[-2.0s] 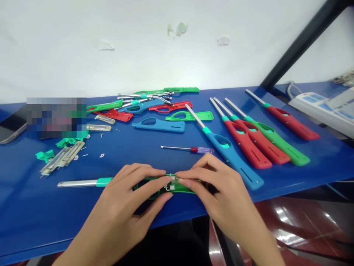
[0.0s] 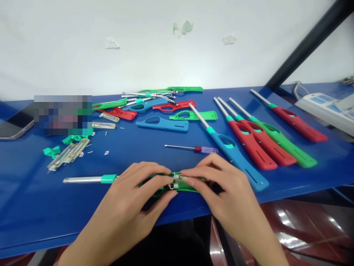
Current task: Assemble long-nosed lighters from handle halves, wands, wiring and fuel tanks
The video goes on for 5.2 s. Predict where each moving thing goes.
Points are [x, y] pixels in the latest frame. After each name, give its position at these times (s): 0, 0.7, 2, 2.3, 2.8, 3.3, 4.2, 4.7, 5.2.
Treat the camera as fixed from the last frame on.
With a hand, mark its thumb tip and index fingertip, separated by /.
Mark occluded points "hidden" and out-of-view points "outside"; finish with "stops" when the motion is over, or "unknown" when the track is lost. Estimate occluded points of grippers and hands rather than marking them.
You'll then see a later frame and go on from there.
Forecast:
green lighter body with metal wand: [174, 183] [168, 183] [154, 182] [154, 182] [154, 182] [154, 182] [148, 181] [135, 180] [136, 180]
green handle cover half: [195, 116] [195, 116] [196, 117] [182, 105] [171, 171] [166, 178] [175, 157] [169, 153] [169, 153]
left hand: [171, 188]/[176, 183] [161, 189]/[173, 177] [181, 121]/[185, 111] [168, 105]/[169, 102] [123, 162]/[141, 156] [119, 181]/[136, 170] [117, 181]/[127, 176] [114, 182]/[126, 180] [116, 181]/[128, 179]
right hand: [188, 176]/[180, 175] [186, 176]/[181, 172] [197, 165]/[193, 157] [195, 163]/[196, 144] [196, 179]/[195, 161] [204, 180]/[195, 162] [192, 176]/[190, 160] [139, 178]/[133, 175] [141, 177]/[136, 179]

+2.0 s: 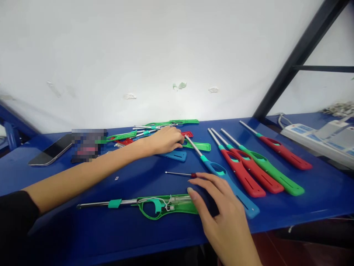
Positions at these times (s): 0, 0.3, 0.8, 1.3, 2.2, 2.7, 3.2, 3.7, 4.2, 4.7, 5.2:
green lighter body with metal wand: [156, 204] [156, 204] [156, 204] [156, 204] [151, 204] [140, 203] stops
green handle cover half: [194, 146] [181, 137] [167, 192] [164, 200] [173, 181] [172, 178] stops
left hand: [181, 148]/[185, 140] [170, 137]/[171, 134] [135, 184]/[147, 180] [129, 201]/[143, 192] [125, 203]/[134, 198] [124, 203]/[133, 202] [125, 203]/[134, 201] [126, 201]/[135, 201] [124, 204]/[135, 203] [121, 207]/[133, 206] [122, 207]/[135, 206]
right hand: [192, 190]/[189, 182] [191, 188]/[192, 171] [190, 202]/[186, 185] [199, 204]/[190, 187] [188, 200]/[186, 185] [143, 200]/[139, 198] [146, 199]/[141, 202] stops

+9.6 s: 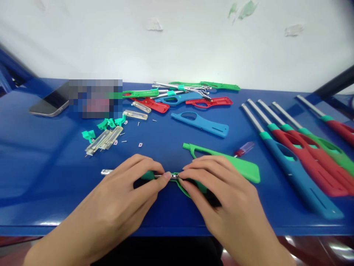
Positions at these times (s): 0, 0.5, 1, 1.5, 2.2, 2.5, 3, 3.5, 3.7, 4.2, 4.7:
green lighter body with metal wand: [174, 177] [175, 178] [175, 178] [174, 178] [189, 179] stops
green handle cover half: [224, 157] [224, 157] [224, 157] [224, 157] [221, 159] [221, 160] [222, 162] [226, 159] [229, 157] [220, 154] [203, 157]
left hand: [156, 183]/[173, 183] [152, 183]/[173, 184] [151, 181]/[172, 184] [156, 177]/[171, 184] [155, 181]/[170, 178] [159, 181]/[170, 175] [162, 183]/[172, 175] [161, 178]/[174, 174] [159, 178]/[174, 177] [155, 179]/[176, 177] [152, 180]/[177, 179]
right hand: [184, 178]/[179, 181] [183, 179]/[179, 182] [183, 179]/[179, 183] [182, 181]/[177, 181] [256, 165]/[247, 154] [248, 173]/[239, 160] [248, 177]/[238, 161] [255, 174]/[246, 161] [259, 177]/[253, 161] [248, 175]/[243, 161] [230, 174]/[225, 163]

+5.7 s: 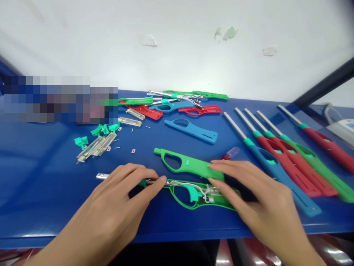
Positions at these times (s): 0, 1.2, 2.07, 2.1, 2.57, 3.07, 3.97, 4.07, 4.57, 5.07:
green lighter body with metal wand: [178, 185] [178, 187] [178, 188] [178, 188] [178, 188] [169, 189] [171, 189] stops
green handle cover half: [191, 164] [192, 165] [191, 167] [191, 167] [193, 164] [198, 174] [208, 196] stops
left hand: [141, 189]/[166, 182] [145, 186]/[168, 187] [152, 181]/[167, 188] [152, 181]/[167, 188] [153, 181]/[166, 193] [154, 183]/[162, 180] [146, 186]/[173, 190] [146, 188]/[173, 190] [144, 188]/[173, 187] [146, 189]/[173, 191]

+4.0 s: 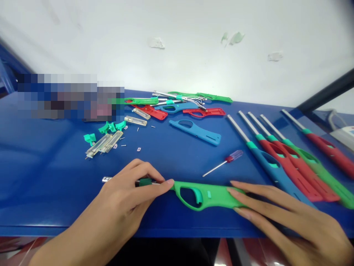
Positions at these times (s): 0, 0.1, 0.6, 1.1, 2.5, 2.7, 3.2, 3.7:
green lighter body with metal wand: [176, 187] [177, 187] [177, 188] [177, 188] [180, 195] [182, 195] [174, 190] [177, 193]
green handle cover half: [211, 196] [212, 195] [213, 196] [213, 196] [200, 195] [202, 196] [201, 194] [203, 196]
left hand: [152, 183]/[178, 187] [152, 185]/[178, 188] [150, 185]/[178, 186] [152, 186]/[178, 189] [149, 195]/[180, 192] [154, 189]/[178, 190] [154, 190]/[160, 165] [149, 193]/[174, 184]
right hand: [248, 213]/[229, 198] [247, 212]/[229, 198] [249, 210]/[234, 197] [245, 209]/[233, 194] [214, 211]/[205, 193] [215, 206]/[205, 195] [217, 204]/[210, 193] [216, 206]/[209, 197]

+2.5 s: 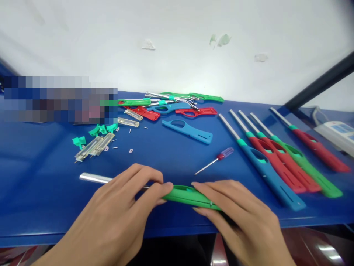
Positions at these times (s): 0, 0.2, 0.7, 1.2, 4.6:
green lighter body with metal wand: [173, 195] [175, 195] [166, 190] [169, 193] hidden
left hand: [142, 197]/[172, 192] [146, 191]/[171, 190] [146, 192]/[152, 166] [141, 194]/[166, 184] unknown
right hand: [204, 209]/[196, 192] [205, 204]/[196, 194] stops

